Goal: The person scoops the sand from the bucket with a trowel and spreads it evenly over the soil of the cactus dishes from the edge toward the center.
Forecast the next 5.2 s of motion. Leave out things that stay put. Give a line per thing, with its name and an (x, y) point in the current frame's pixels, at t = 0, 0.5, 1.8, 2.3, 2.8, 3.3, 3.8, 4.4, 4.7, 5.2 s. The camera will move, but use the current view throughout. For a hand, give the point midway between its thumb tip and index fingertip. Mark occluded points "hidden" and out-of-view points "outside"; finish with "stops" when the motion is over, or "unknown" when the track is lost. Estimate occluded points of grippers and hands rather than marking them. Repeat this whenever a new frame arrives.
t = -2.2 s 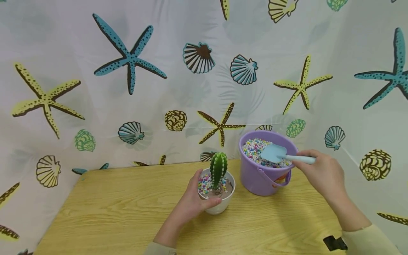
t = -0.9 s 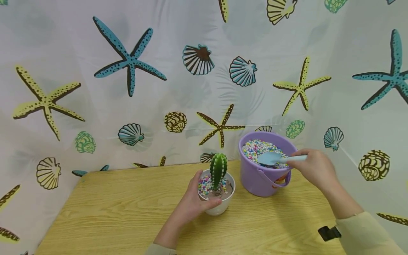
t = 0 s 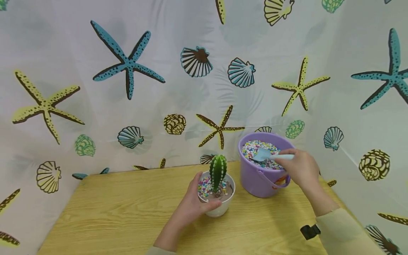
light blue plastic trowel: (271, 156) (270, 156) (266, 153) (268, 153) (270, 153) (272, 153) (275, 156) (276, 158) stops
right hand: (258, 154) (258, 154) (255, 153) (256, 151) (258, 152) (260, 152) (263, 155) (265, 157) stops

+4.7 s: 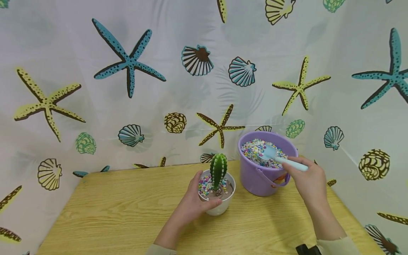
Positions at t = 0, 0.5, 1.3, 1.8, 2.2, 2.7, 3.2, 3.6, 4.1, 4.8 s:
light blue plastic trowel: (278, 158) (279, 159) (278, 162) (273, 168) (270, 173) (265, 179) (259, 183) (255, 186) (252, 187) (251, 187)
right hand: (266, 156) (267, 157) (267, 159) (263, 164) (260, 170) (256, 174) (251, 179) (248, 181) (245, 182) (244, 182)

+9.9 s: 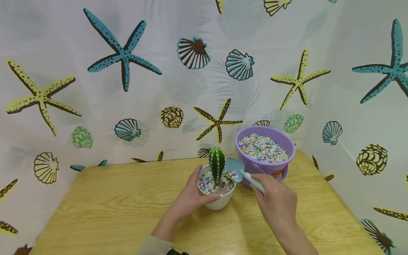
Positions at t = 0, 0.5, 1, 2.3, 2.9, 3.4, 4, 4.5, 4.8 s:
light blue plastic trowel: (244, 174) (243, 175) (243, 175) (250, 171) (267, 161) (280, 150) (286, 148) (288, 145) (288, 144)
right hand: (236, 176) (235, 177) (235, 176) (243, 173) (259, 165) (270, 152) (274, 147) (275, 145) (275, 144)

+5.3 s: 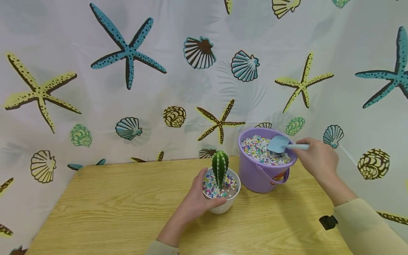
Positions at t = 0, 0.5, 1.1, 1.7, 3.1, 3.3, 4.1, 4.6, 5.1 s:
light blue plastic trowel: (288, 146) (284, 146) (274, 146) (273, 146) (276, 147) (277, 148) (280, 151) (280, 152) (281, 154)
right hand: (274, 145) (271, 145) (262, 145) (259, 145) (265, 146) (266, 147) (268, 150) (268, 151) (270, 153)

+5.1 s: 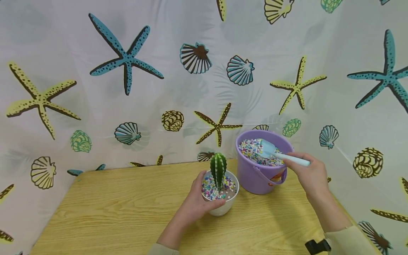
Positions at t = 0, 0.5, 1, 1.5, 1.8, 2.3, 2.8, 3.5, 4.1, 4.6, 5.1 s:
light blue plastic trowel: (278, 154) (278, 156) (279, 157) (277, 162) (275, 167) (269, 177) (265, 184) (257, 189) stops
right hand: (267, 154) (267, 155) (269, 156) (268, 161) (266, 165) (261, 173) (257, 179) (250, 183) stops

